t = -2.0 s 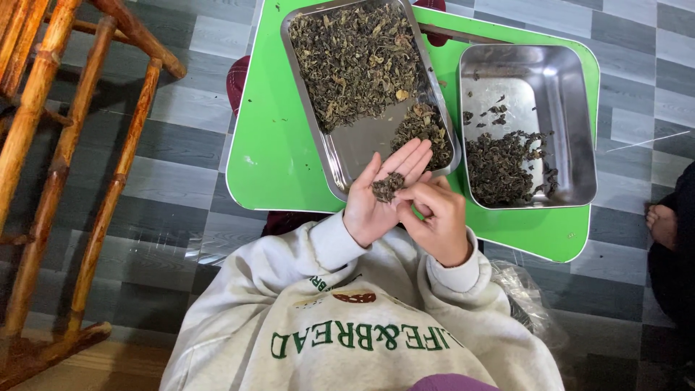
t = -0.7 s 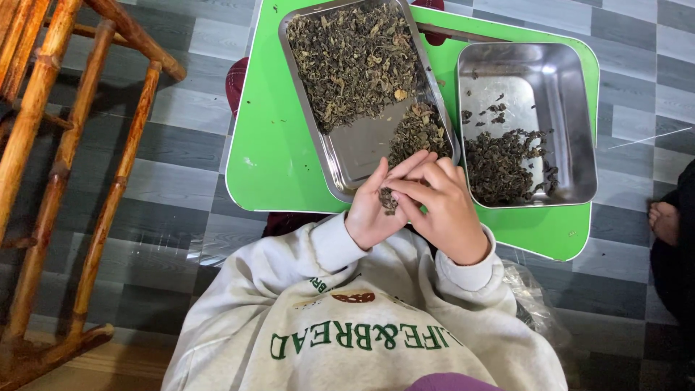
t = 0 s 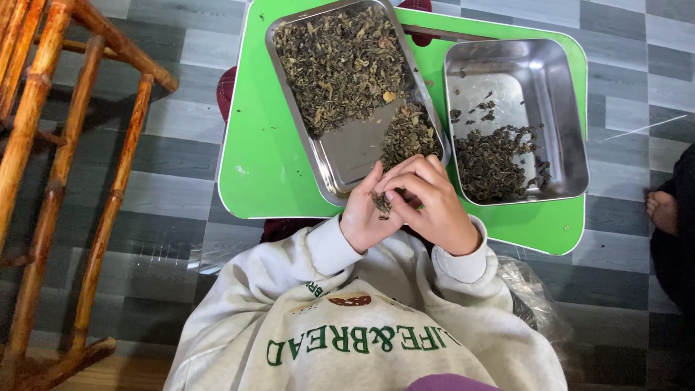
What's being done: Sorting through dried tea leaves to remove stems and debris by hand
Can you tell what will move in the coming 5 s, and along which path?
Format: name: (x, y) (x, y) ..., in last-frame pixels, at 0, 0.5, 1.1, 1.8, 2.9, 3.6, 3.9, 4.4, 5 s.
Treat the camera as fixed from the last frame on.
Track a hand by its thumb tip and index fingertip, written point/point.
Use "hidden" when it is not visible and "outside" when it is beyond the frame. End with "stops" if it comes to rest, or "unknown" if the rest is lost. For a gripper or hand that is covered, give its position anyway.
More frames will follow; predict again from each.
handful of greenish dried tea leaves: (382, 203) (379, 175) hidden hidden hidden hidden hidden hidden hidden
pinch of mixed dried tea leaves: hidden hidden hidden hidden hidden hidden hidden (337, 30) (342, 60)
left hand: (382, 162)/(418, 156) (385, 135)/(417, 136) (442, 71)/(461, 80) (281, 98)/(301, 87) (342, 137)/(355, 79) (352, 99)/(365, 28) (347, 70)/(357, 43) (348, 44)/(351, 29) (353, 77)/(358, 66)
right hand: (385, 190)/(382, 188) (504, 177)/(511, 171) (508, 176)/(509, 174) (443, 155)/(443, 145) (440, 164)/(436, 162) (435, 174)/(429, 172) stops

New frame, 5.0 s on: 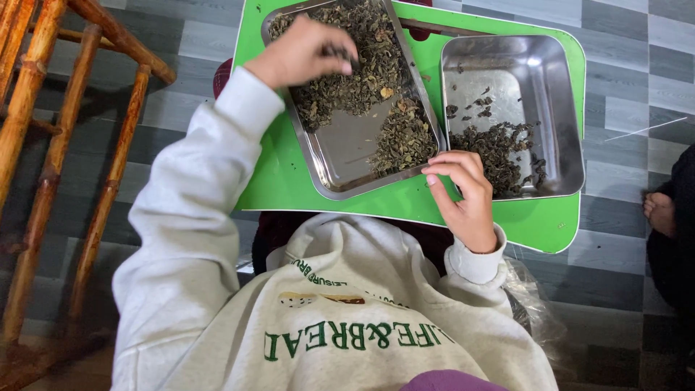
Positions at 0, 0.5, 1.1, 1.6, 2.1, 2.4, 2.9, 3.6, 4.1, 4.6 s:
pinch of mixed dried tea leaves: (341, 54) (340, 147) (337, 152) stops
small bunch of dark tea leaves and stems: hidden hidden hidden hidden hidden hidden hidden (348, 140) (345, 167) (329, 166)
left hand: (352, 72)/(358, 60) (344, 158)/(355, 150) (334, 144)/(353, 133) (333, 157)/(348, 142) (337, 148)/(351, 141) (338, 152)/(346, 146) (338, 145)/(345, 135) (334, 127)/(347, 127) (346, 135)/(355, 131) (323, 129)/(343, 112)
right hand: (429, 174)/(424, 173) (417, 173)/(409, 170) (367, 173)/(366, 165) (360, 168)/(364, 164) (408, 139)/(403, 131) (388, 138)/(379, 131) (361, 147)/(360, 145) (362, 158)/(362, 149) (339, 174)/(341, 158) (371, 153)/(366, 133)

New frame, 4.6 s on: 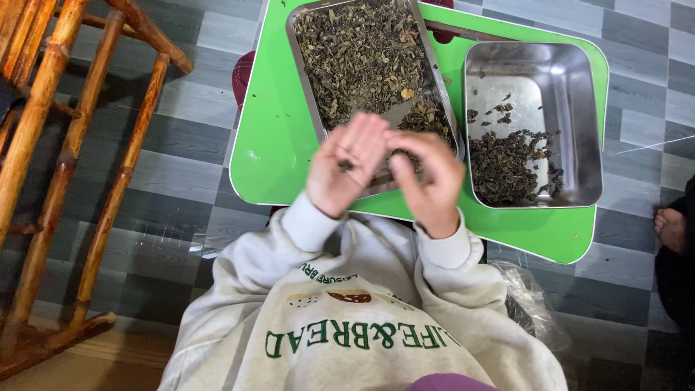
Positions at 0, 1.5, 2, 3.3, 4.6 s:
small bunch of dark tea leaves and stems: (345, 165) (318, 170) (302, 168) (292, 164) (301, 165)
left hand: (341, 128)/(362, 112) (303, 138)/(319, 112) (284, 141)/(289, 118) (274, 135)/(284, 113) (287, 132)/(301, 110)
right hand: (392, 155)/(390, 135) (372, 129)/(364, 122) (367, 135)/(366, 129) (353, 132)/(352, 132) (355, 145)/(351, 143)

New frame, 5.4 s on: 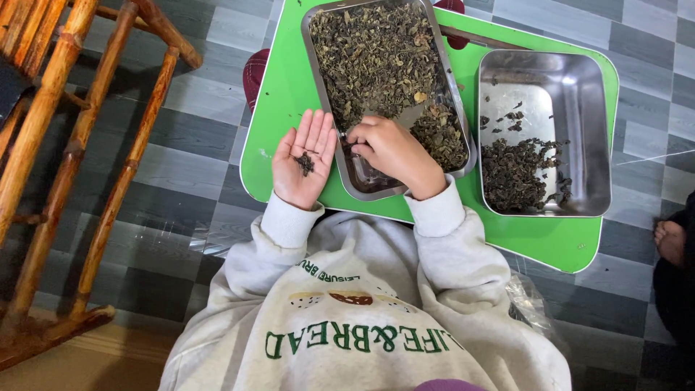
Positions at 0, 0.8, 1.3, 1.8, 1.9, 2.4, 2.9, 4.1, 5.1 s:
small bunch of dark tea leaves and stems: (305, 163) (314, 164) (303, 162) (300, 162) (301, 160) (301, 161) (305, 162) (332, 172) (323, 170)
left hand: (293, 131)/(308, 112) (305, 130)/(322, 110) (289, 132)/(294, 106) (286, 132)/(292, 108) (286, 131)/(293, 108) (284, 132)/(292, 109) (290, 131)/(300, 110) (322, 136)/(342, 115) (313, 136)/(329, 116)
right hand: (353, 147)/(353, 145) (331, 149)/(323, 143) (356, 136)/(352, 132) (380, 157)/(378, 147) (381, 162)/(378, 150) (369, 163)/(365, 153) (379, 151)/(373, 145) (358, 155)/(345, 147) (380, 161)/(382, 156)

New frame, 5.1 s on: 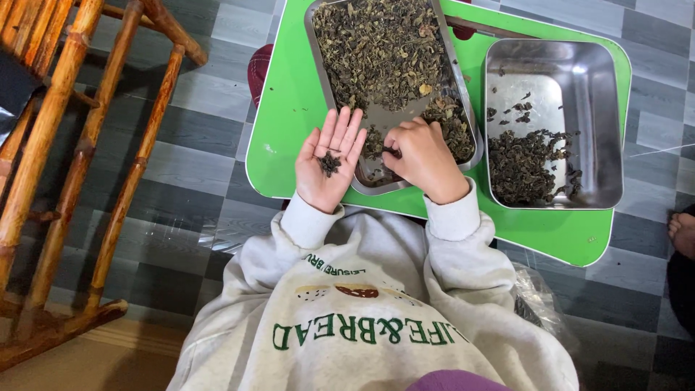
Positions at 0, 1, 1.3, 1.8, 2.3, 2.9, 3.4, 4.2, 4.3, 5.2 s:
small bunch of dark tea leaves and stems: (329, 164) (326, 161) (323, 163) (325, 162) (334, 167) (328, 166) (324, 165) (312, 159) (318, 162) (309, 161)
left hand: (319, 130)/(334, 110) (317, 128)/(335, 106) (313, 129)/(330, 107) (315, 129)/(332, 109) (326, 133)/(348, 113) unknown
right hand: (386, 155)/(388, 149) (388, 143)/(387, 126) (384, 157)/(385, 143) (386, 152)/(385, 150) (363, 160)/(355, 149) (391, 156)/(393, 153) (366, 146)/(364, 142) (378, 145)/(378, 137) (369, 154)/(367, 144) (375, 163)/(377, 152)

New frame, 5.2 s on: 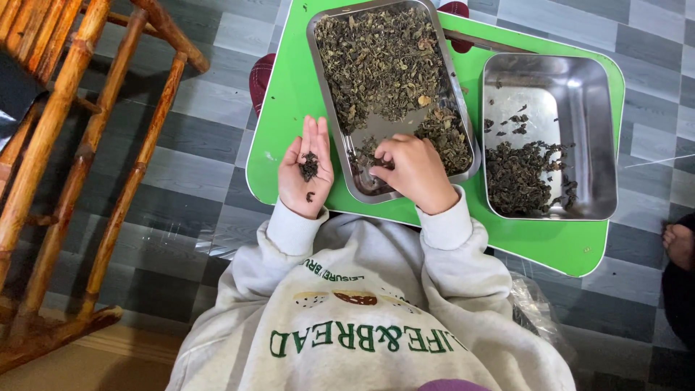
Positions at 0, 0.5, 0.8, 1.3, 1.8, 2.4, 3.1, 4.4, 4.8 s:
small bunch of dark tea leaves and stems: (309, 167) (315, 167) (317, 168) (322, 169) (314, 168) (318, 170) (331, 174) (324, 174) (303, 169)
left hand: (299, 141)/(306, 119) (307, 143)/(314, 122) (310, 142)/(320, 123) (312, 142)/(326, 122) (303, 140)/(320, 120) (309, 143)/(323, 122) (324, 145)/(339, 124) (316, 146)/(331, 126) (293, 142)/(304, 121)
right hand: (375, 170)/(377, 160) (374, 161)/(377, 164) (371, 163)/(368, 162) (380, 155)/(372, 147) (377, 164)/(378, 162) (371, 175)/(368, 168) (357, 173)/(349, 165) (360, 160)/(355, 154) (371, 166)/(364, 160)

